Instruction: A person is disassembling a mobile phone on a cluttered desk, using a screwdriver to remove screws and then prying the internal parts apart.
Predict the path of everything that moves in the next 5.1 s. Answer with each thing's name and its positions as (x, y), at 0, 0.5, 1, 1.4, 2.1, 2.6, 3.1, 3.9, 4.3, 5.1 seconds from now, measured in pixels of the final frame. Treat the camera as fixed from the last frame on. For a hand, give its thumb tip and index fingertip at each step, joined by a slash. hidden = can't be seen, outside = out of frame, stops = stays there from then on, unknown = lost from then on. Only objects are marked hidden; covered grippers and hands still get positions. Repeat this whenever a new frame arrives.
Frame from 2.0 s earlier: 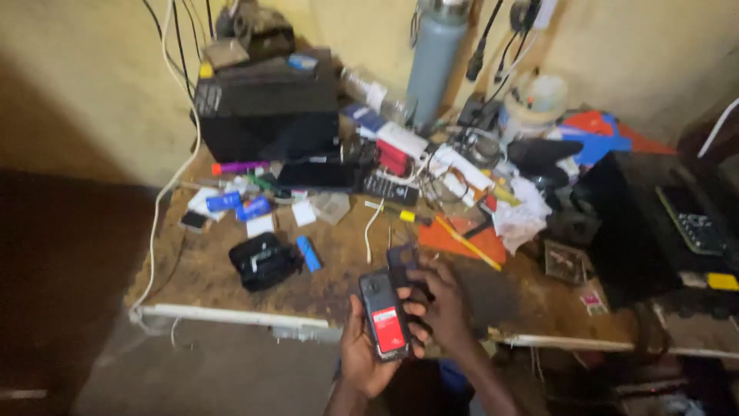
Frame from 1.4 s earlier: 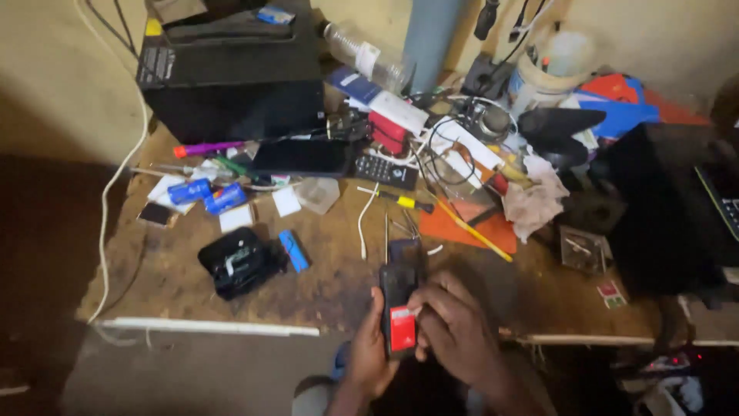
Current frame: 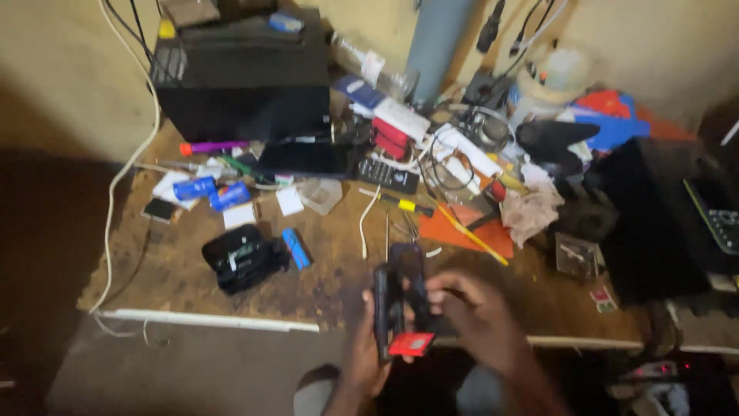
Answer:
black mobile phone: (385, 314) (389, 306) (364, 298) (363, 299) (352, 296) (372, 302) (365, 303) (383, 331) (392, 331) (401, 336)
red phone battery: (411, 343) (454, 288) (447, 277) (396, 277) (401, 260) stops
dark blue phone back cover: (409, 275) (427, 270) (426, 266) (387, 263) (394, 271) stops
yellow and black screwdriver: (406, 205) (406, 205) (406, 205) (406, 205) (437, 219) (431, 275) (434, 269) (431, 314) (430, 307) (423, 294)
left hand: (367, 296)/(407, 283) (385, 295)/(405, 277) (339, 290)/(383, 265) (336, 292)/(382, 266) (324, 281)/(368, 262) (350, 279)/(390, 271) (337, 275)/(389, 269) (362, 300)/(407, 279) (381, 301)/(412, 282) (383, 305)/(423, 328)
right hand: (438, 295)/(430, 290) (473, 223)/(451, 243) (438, 280)/(443, 263) (402, 288)/(395, 268) (450, 234)/(440, 239) (442, 290)/(436, 291) (446, 282)/(442, 280) (446, 322)/(453, 315) (444, 314)/(445, 305) (428, 306)/(422, 286)

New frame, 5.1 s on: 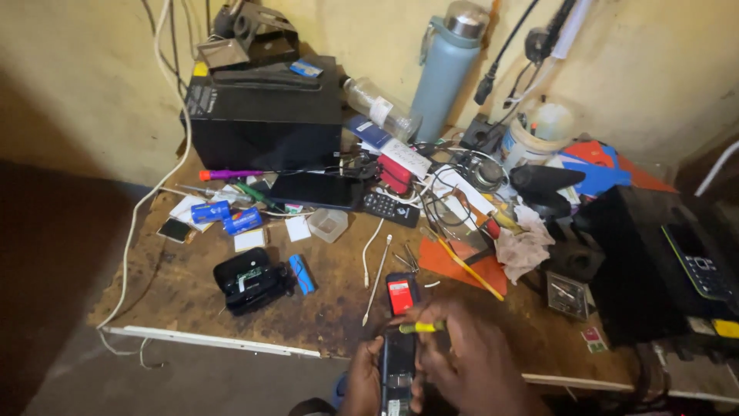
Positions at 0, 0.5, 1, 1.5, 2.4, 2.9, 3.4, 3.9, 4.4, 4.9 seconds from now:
yellow and black screwdriver: (424, 328) (419, 320) (426, 318) (429, 331) (464, 346) (474, 353) (476, 355) (474, 353) (473, 351) (461, 336)
left hand: (382, 340)/(421, 365) (376, 335)/(416, 348) (376, 334)/(414, 326) (377, 333)/(421, 334) (379, 324)/(422, 315) (379, 320)/(434, 329) (380, 323)/(434, 328) stops
right hand: (428, 340)/(422, 320) (418, 315)/(436, 319) (416, 326)/(432, 308) (441, 346)/(432, 326) (468, 357)/(472, 354) (477, 363)/(488, 359) (481, 365)/(490, 357) (478, 365)/(488, 355) (479, 360)/(486, 353) (460, 334)/(475, 326)

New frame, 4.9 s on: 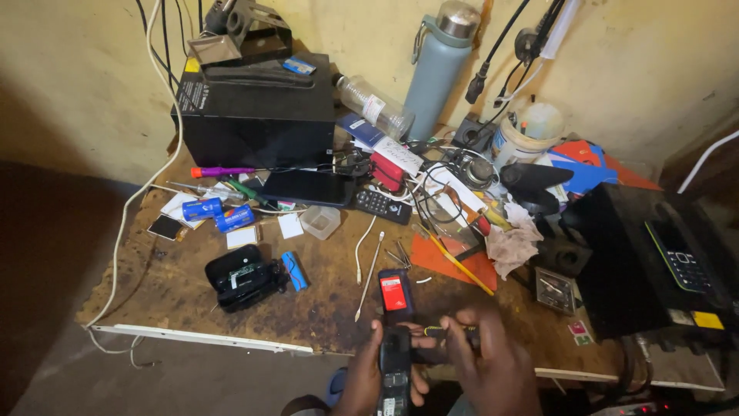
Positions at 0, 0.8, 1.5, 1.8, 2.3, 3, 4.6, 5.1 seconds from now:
yellow and black screwdriver: (450, 332) (446, 329) (449, 326) (451, 326) (464, 329) (465, 350) (422, 386) (428, 378)
left hand: (375, 321)/(424, 330) (368, 318)/(419, 328) (369, 320)/(414, 332) (370, 321)/(414, 331) (370, 319)/(414, 323) (373, 329)/(422, 322) (366, 331)/(405, 327) (367, 326)/(405, 319)
right hand: (450, 329)/(464, 322) (447, 336)/(445, 313) (450, 331)/(461, 317) (448, 332)/(457, 320) (461, 337)/(475, 323) (458, 354)/(477, 345) (430, 392)/(411, 379) (431, 379)/(437, 373)

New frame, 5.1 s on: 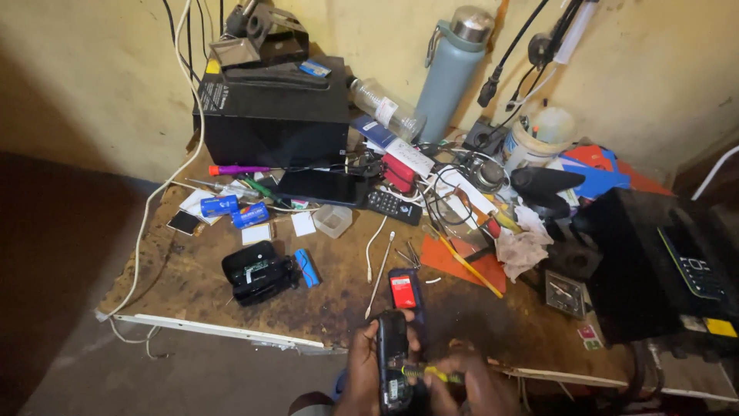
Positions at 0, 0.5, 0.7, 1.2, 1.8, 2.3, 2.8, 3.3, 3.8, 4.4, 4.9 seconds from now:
yellow and black screwdriver: (434, 373) (438, 371) (452, 374) (450, 344) (468, 390) (471, 390) (468, 396) (456, 375) (456, 371) (454, 365) (456, 371)
left hand: (374, 321)/(412, 316) (377, 320)/(415, 314) (377, 321)/(419, 313) (377, 322)/(418, 316) (374, 324)/(425, 333) (378, 324)/(429, 334) (378, 326)/(431, 335) (371, 324)/(419, 329) stops
right hand: (437, 374)/(443, 369) (441, 373)/(444, 367) (451, 373)/(460, 370) (457, 359)/(452, 351) (473, 398)/(469, 374) (475, 411)/(470, 375) (471, 395)/(459, 383) (442, 376)/(450, 363) (456, 382)/(454, 361) (453, 384)/(454, 361) (499, 401)/(462, 371)

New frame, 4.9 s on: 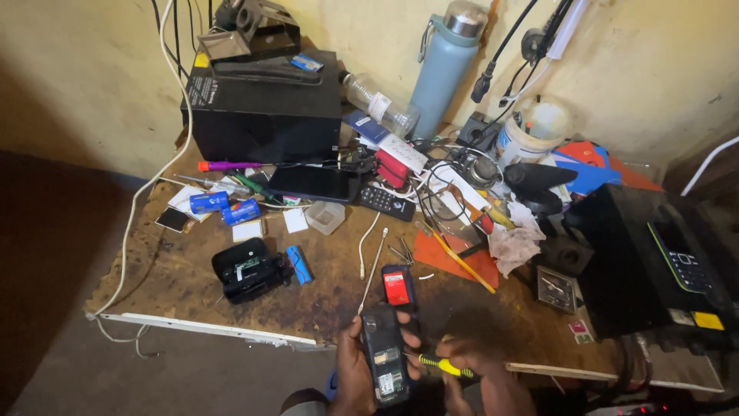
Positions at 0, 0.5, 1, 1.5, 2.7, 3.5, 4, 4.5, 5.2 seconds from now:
black mobile phone: (386, 355) (385, 356) (392, 360) (382, 334) (381, 337) (374, 333) (383, 335) (375, 341) (377, 343)
yellow and black screwdriver: (448, 366) (479, 353) (447, 346) (457, 408) (474, 400) (477, 342) (451, 302) stops
left hand: (359, 320)/(409, 320) (357, 321)/(409, 316) (370, 321)/(414, 317) (355, 313)/(400, 307) (353, 314)/(404, 300) (343, 316)/(393, 304) (353, 313)/(381, 318) (355, 317)/(385, 314) (358, 316)/(387, 323)
right hand: (491, 395)/(455, 366) (471, 366)/(480, 344) (451, 359)/(447, 342) (464, 398)/(445, 380) (474, 409)/(467, 386) (483, 370)/(482, 353) (432, 342)/(433, 327) (401, 395)/(377, 369) (401, 396)/(379, 371)

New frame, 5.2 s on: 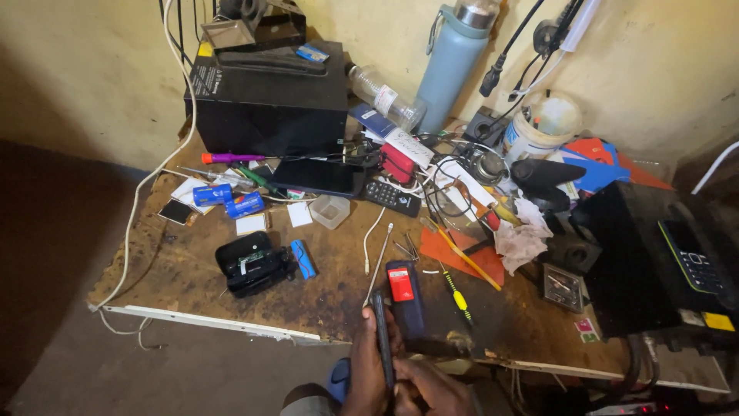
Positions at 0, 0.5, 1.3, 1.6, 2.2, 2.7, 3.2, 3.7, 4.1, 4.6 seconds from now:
black mobile phone: (383, 340) (386, 341) (389, 340) (386, 337) (399, 345) (394, 345) (396, 343) (393, 330) (386, 341) (387, 342)
left hand: (364, 312)/(393, 320) (365, 313)/(395, 324) (368, 317)/(380, 308) (362, 310)/(392, 318) (378, 321)/(399, 328) (379, 323)/(396, 310) (405, 337)/(411, 320) (378, 316)/(394, 302) (375, 311)/(388, 321) (381, 312)/(392, 313)
right hand: (408, 394)/(386, 368) (407, 393)/(385, 367) (407, 387)/(392, 364) (402, 379)/(388, 354) (406, 351)/(396, 336) (409, 338)/(396, 293) (418, 315)/(408, 299) (406, 370)/(409, 349) (401, 387)/(386, 365) (401, 385)/(391, 360)

